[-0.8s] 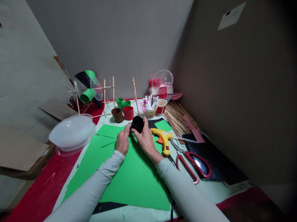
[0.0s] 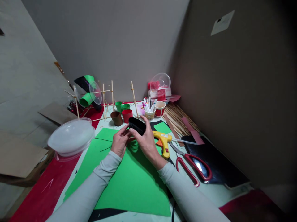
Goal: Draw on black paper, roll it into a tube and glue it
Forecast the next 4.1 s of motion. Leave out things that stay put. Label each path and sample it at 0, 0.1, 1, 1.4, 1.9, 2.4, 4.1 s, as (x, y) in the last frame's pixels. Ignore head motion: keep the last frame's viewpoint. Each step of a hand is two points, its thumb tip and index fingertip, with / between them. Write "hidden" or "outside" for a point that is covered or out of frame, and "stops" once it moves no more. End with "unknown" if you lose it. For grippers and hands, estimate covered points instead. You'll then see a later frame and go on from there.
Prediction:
black paper tube with blue drawing: (137, 126) (137, 127) (131, 126) stops
right hand: (131, 129)/(140, 116) (133, 128)/(139, 117) (137, 123)/(138, 122) (135, 125)/(137, 121) (135, 126)/(136, 124) (133, 126)/(134, 124) (130, 130)/(132, 127)

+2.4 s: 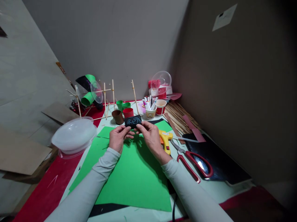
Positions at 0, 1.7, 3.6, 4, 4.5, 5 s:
black paper tube with blue drawing: (133, 122) (132, 123) (130, 126) (127, 125) (130, 123) (130, 123)
left hand: (128, 123)/(128, 122) (127, 122)/(128, 121) (123, 124)/(123, 122) (125, 124)/(123, 122) (123, 137)/(119, 130) (132, 159)/(142, 152)

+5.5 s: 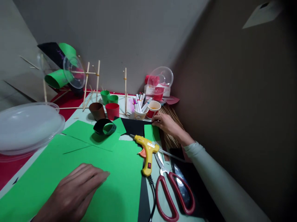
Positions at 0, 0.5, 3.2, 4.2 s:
black paper tube with blue drawing: (105, 128) (113, 141) (66, 159) (59, 158)
long black paper strip: (137, 126) (137, 128) (158, 108) (143, 128)
left hand: (95, 183)/(109, 176) (104, 156)/(112, 139) (52, 149)/(56, 146) (39, 156)/(45, 153)
right hand: (150, 124)/(149, 119) (149, 125)/(148, 120) (176, 108)/(177, 108) (157, 122)/(159, 118)

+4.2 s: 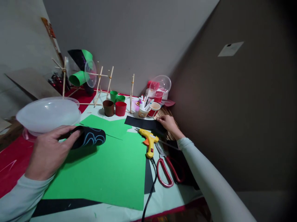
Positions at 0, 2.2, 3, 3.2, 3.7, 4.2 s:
black paper tube with blue drawing: (89, 137) (109, 153) (109, 150) (111, 150) (112, 154) (110, 154)
long black paper strip: (145, 125) (153, 128) stops
right hand: (157, 119)/(158, 117) (114, 154)/(108, 142) (120, 153)/(110, 146) (120, 158)/(110, 146) (116, 163)/(112, 165) (119, 159)/(112, 162)

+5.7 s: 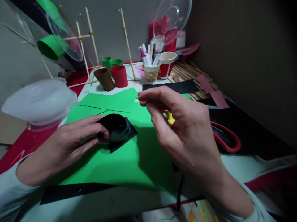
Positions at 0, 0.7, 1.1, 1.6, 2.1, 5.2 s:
yellow hot glue gun: (170, 117) (170, 117) (170, 117) (170, 117) (174, 103) (125, 95)
right hand: (154, 107)/(136, 102) (154, 112)/(139, 101) (168, 132)/(166, 127) (171, 133)/(177, 117) (172, 116)/(176, 113) (116, 116)/(124, 119)

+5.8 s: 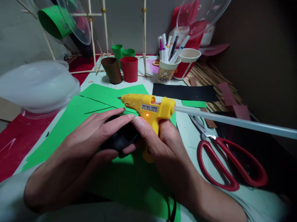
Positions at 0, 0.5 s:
left hand: (114, 146)/(133, 118) (119, 149)/(140, 124)
right hand: (133, 115)/(127, 119) (142, 112)/(133, 122)

